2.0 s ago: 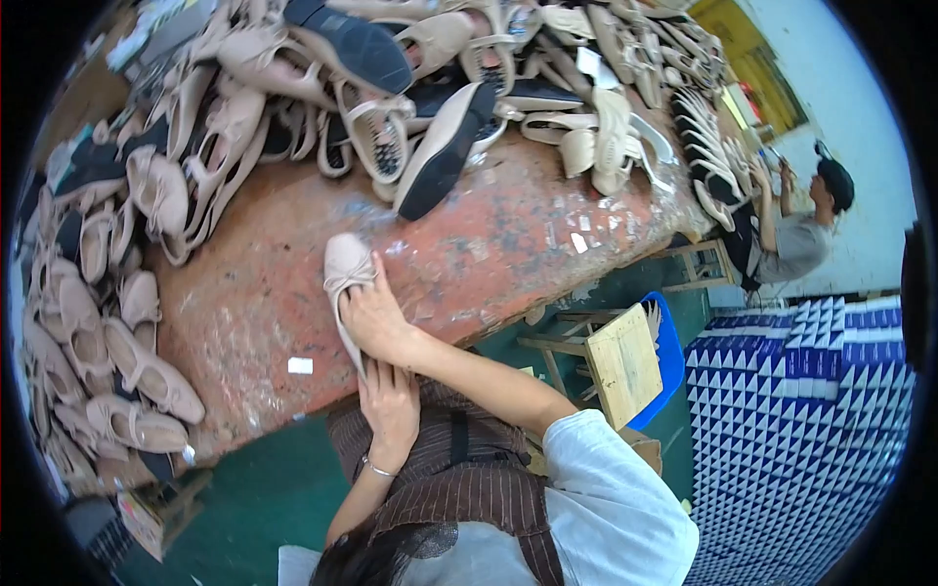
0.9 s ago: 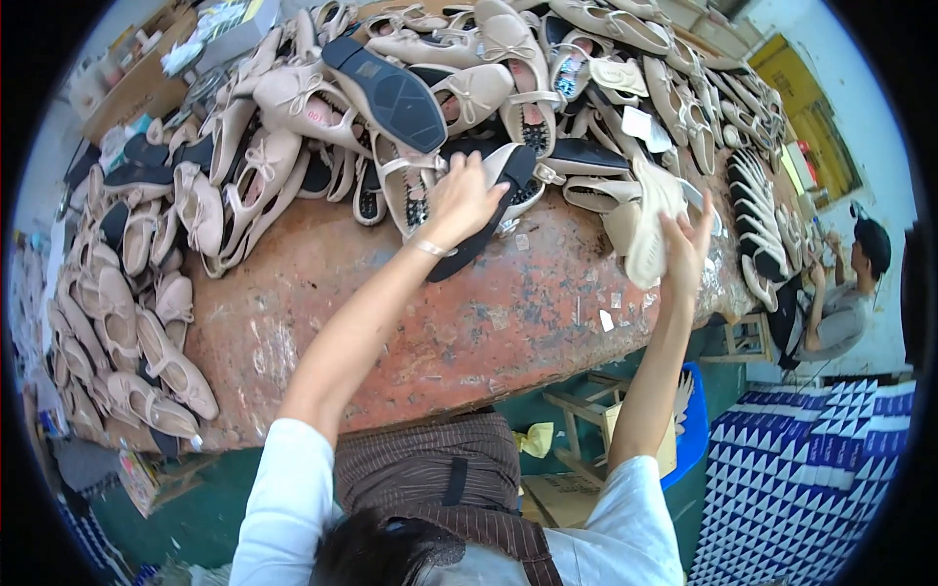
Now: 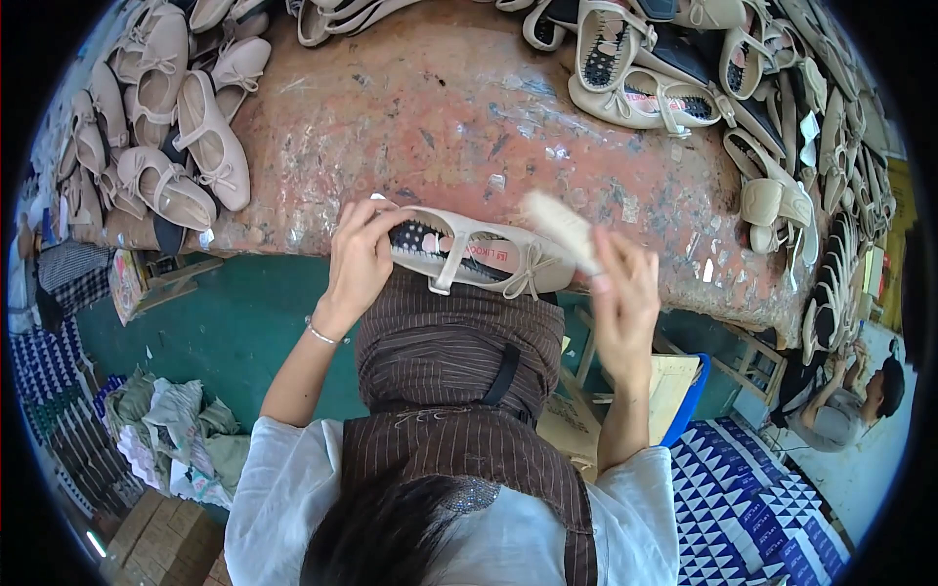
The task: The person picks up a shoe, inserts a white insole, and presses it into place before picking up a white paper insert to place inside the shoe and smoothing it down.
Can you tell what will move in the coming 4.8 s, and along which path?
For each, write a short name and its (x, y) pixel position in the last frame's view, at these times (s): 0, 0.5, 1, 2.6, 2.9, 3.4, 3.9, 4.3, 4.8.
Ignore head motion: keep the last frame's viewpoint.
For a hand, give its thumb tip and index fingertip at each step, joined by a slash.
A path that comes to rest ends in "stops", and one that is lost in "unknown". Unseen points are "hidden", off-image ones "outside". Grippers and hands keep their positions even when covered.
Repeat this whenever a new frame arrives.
beige bow flat shoe: (476, 252) (478, 252) (480, 253) (482, 253) (489, 232) (525, 199) (518, 186) (518, 185) (492, 170)
cream-white insole: (566, 234) (549, 281) (508, 267) (487, 261) (493, 233) (518, 254) (516, 198) (513, 195) hidden
left hand: (383, 232)/(406, 210) (414, 242)/(389, 205) (416, 243)/(417, 216) (394, 206)/(393, 201) (401, 216)/(399, 217) (515, 327)/(523, 296) (514, 292)/(517, 254) (512, 299)/(518, 263) (505, 285)/(510, 253)
right hand: (594, 275)/(598, 232) (532, 302)/(520, 277) (492, 288)/(481, 264) (436, 263)/(410, 234) (490, 258)/(484, 241) (511, 282)/(512, 237) (517, 199)/(510, 172) (515, 202)/(521, 161) (487, 178)/(491, 180)

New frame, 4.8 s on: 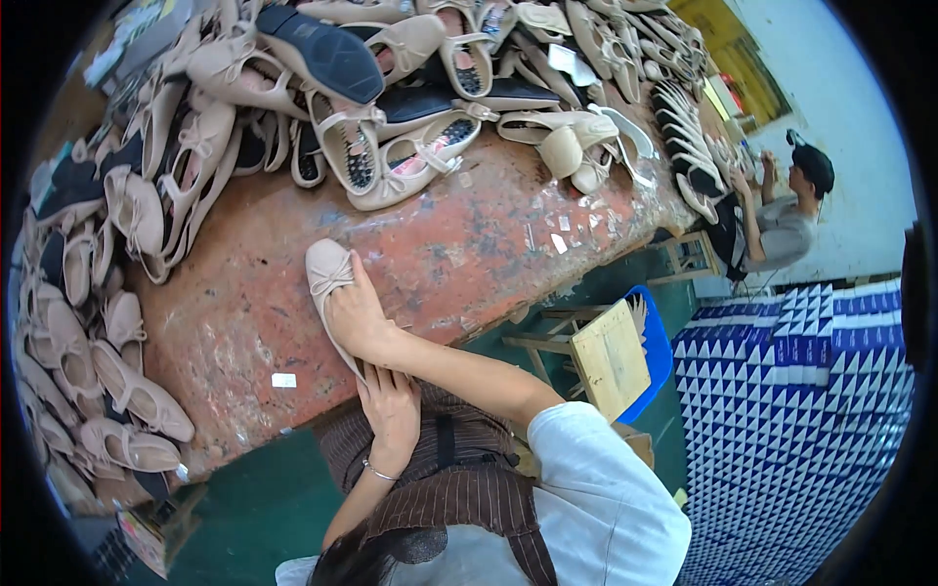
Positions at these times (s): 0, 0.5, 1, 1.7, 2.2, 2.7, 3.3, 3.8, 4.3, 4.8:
beige bow flat shoe: (340, 300) (41, 348) hidden hidden hidden hidden hidden hidden hidden hidden
beige bow flat shoe: (319, 53) (319, 53) (316, 55) (323, 337) (330, 338) (327, 339) (334, 343) (330, 338) (330, 324) (327, 307)
cream-white insole: (561, 149) (559, 152) (562, 214) (432, 314) (343, 330) (320, 341) (330, 343) (324, 338) (315, 327) (320, 335)
left hand: (405, 380)/(390, 355) (80, 410)/(70, 404) (299, 57)/(339, 26) (308, 358)/(298, 318) (297, 386)/(259, 371) (309, 388)/(272, 376) (288, 369)/(277, 376) (267, 366)/(268, 374) (357, 395)/(341, 396) (387, 369)/(367, 338)
right hand: (337, 312)/(342, 310) (586, 141)/(598, 147) (579, 180)/(547, 169) (456, 303)/(439, 284) (348, 345)/(333, 341) (315, 363)/(297, 366) (319, 371)/(300, 368) (340, 373)/(318, 364) (309, 293)/(319, 225) (336, 339)/(318, 304)

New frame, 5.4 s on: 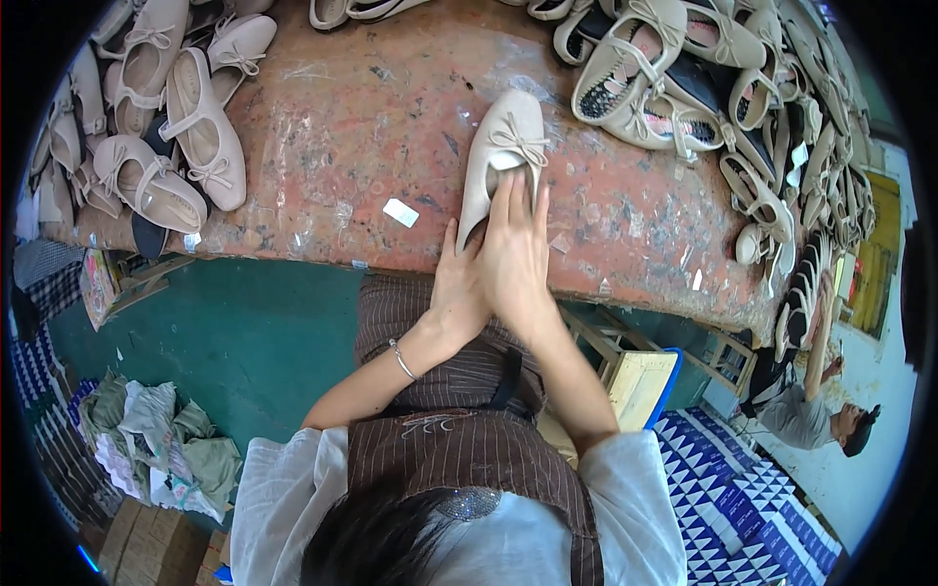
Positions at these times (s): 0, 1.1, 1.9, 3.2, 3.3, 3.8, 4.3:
beige bow flat shoe: (501, 173) (257, 52) hidden hidden hidden hidden hidden
beige bow flat shoe: (629, 59) (629, 59) (588, 100) (463, 214) (459, 211) (455, 215) (447, 215)
cream-white insole: hidden (806, 268) (761, 271) (486, 208) (467, 204) (447, 202) (435, 199)
left hand: (505, 273)/(511, 237) (239, 179)/(234, 166) (492, 98)/(508, 70) (417, 248)/(354, 199) (420, 250)/(356, 200) (391, 219)/(380, 220) (377, 213)/(350, 204)
right hand: (501, 205)/(511, 172) (706, 230)/(715, 205) (747, 258)/(749, 259) (464, 241)/(453, 228) (446, 239)/(435, 229) (429, 240)/(416, 230) (416, 239)/(404, 228)

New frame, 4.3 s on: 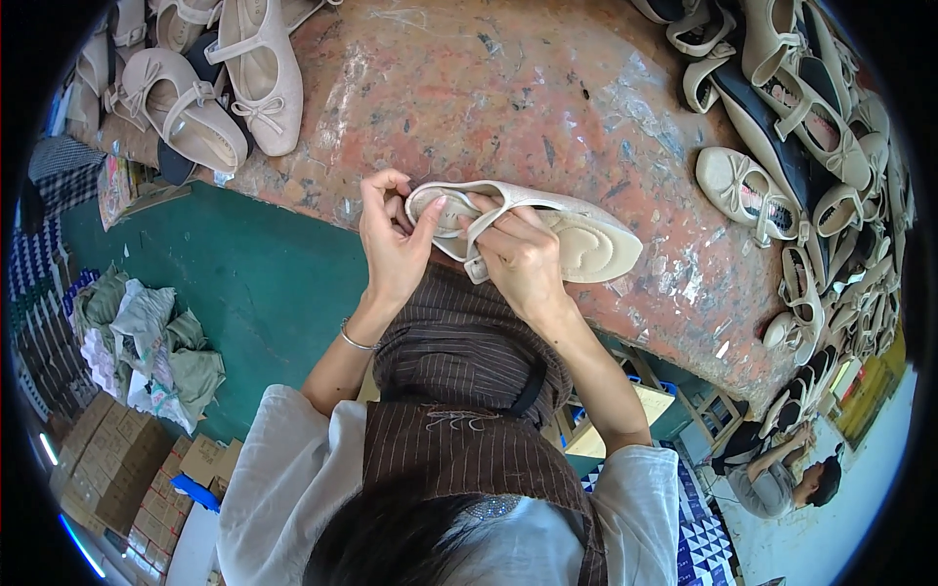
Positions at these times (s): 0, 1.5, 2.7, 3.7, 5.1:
beige bow flat shoe: (520, 230) (573, 216) (579, 190) hidden hidden
cream-white insole: (531, 234) (589, 347) hidden hidden hidden
beige bow flat shoe: (809, 40) (809, 40) (809, 40) (809, 40) (784, 6)
cream-white insole: hidden hidden hidden (830, 359) (753, 306)
left hand: (440, 199)/(413, 182) (536, 321)/(550, 283) (524, 289)/(540, 259) unknown
right hand: (476, 239)/(467, 225) (554, 279)/(569, 253) (548, 207)/(566, 180) (822, 330)/(821, 330) (701, 281)/(734, 284)

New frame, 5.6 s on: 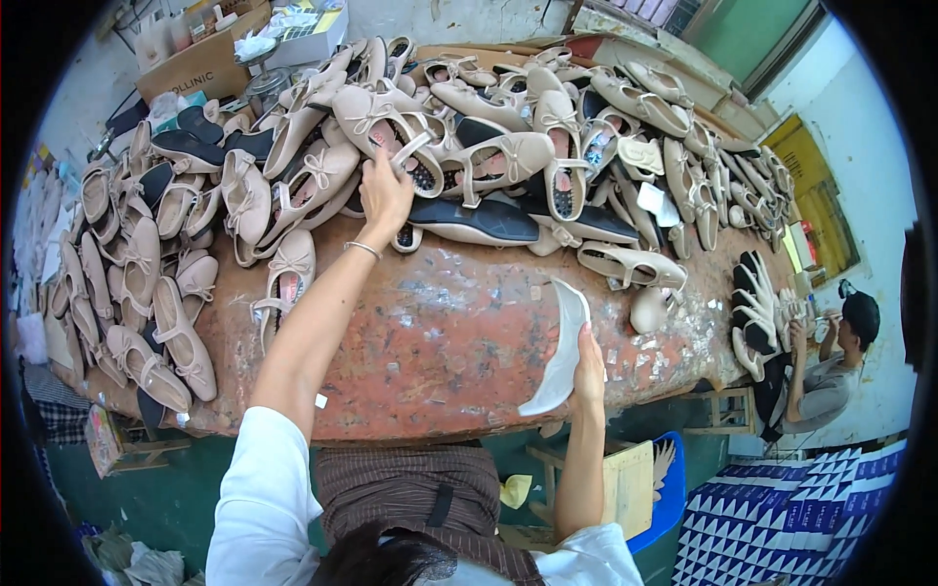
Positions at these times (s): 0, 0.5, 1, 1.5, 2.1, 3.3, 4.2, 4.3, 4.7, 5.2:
beige bow flat shoe: (388, 139) (414, 392) (426, 399) (429, 401) (437, 407) (425, 354) (409, 354) (403, 356) (391, 353) (377, 364)
cream-white insole: (566, 349) (473, 384) (422, 392) (404, 394) (411, 401) (397, 365) (399, 354) (396, 352) (390, 355) (382, 358)
left hand: (404, 173)/(389, 153) (366, 368)/(375, 354) (366, 415)/(337, 373) (369, 417)/(339, 378) (348, 384)/(343, 386) (424, 431)/(425, 404) (422, 429)/(418, 397) (420, 429)/(415, 398) (416, 435)/(413, 408) (380, 425)/(374, 399)
right hand: (589, 324)/(560, 322) (501, 406)/(491, 379) (409, 404)/(397, 394) (387, 404)/(371, 398) (388, 417)/(367, 398) (406, 374)/(402, 347) (392, 391)/(403, 357) (389, 393)/(401, 361) (388, 359)/(394, 349) (400, 366)/(390, 354)

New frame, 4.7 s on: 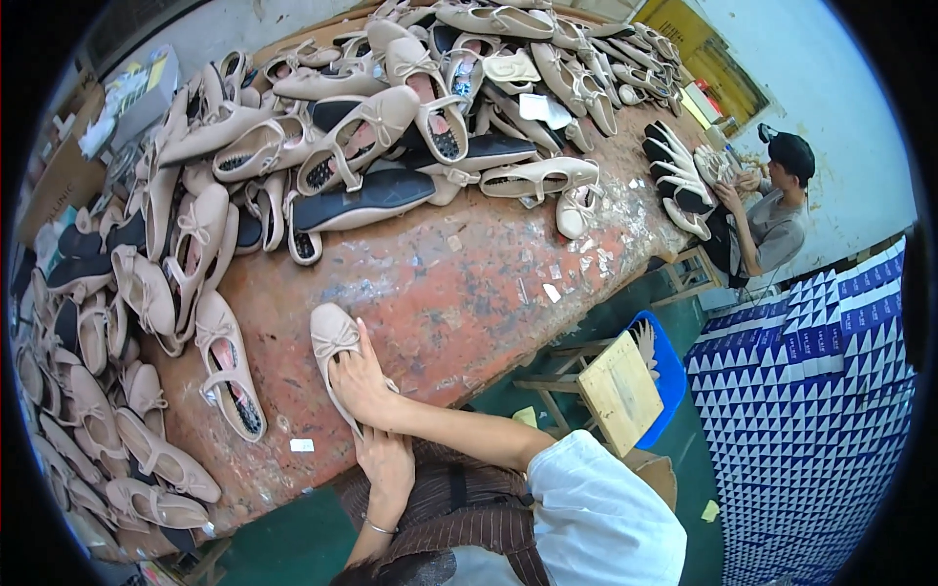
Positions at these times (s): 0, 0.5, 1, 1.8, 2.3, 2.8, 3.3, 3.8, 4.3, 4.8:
beige bow flat shoe: (356, 141) (356, 141) (356, 141) (356, 414) (361, 419) (356, 419) (362, 419) (345, 392) (345, 374) (349, 372)
cream-white insole: hidden hidden (544, 103) (438, 343) (382, 409) (369, 417) (375, 416) (346, 387) stops
left hand: (406, 432)/(388, 408) (369, 442)/(349, 420) (237, 251)/(224, 222) (345, 457)/(333, 452) (339, 457)/(295, 441) (331, 445)/(304, 442) (303, 437)/(305, 446) (343, 449)/(342, 463) (410, 441)/(390, 412) (413, 441)/(397, 414)
right hand: (342, 375)/(342, 363) (355, 380)/(340, 372) (551, 114)/(550, 104) (455, 362)/(443, 331) (373, 431)/(359, 429) (347, 441)/(339, 441) (357, 450)/(324, 451) (359, 361)/(349, 324) (358, 396)/(341, 373) (360, 395)/(340, 362)

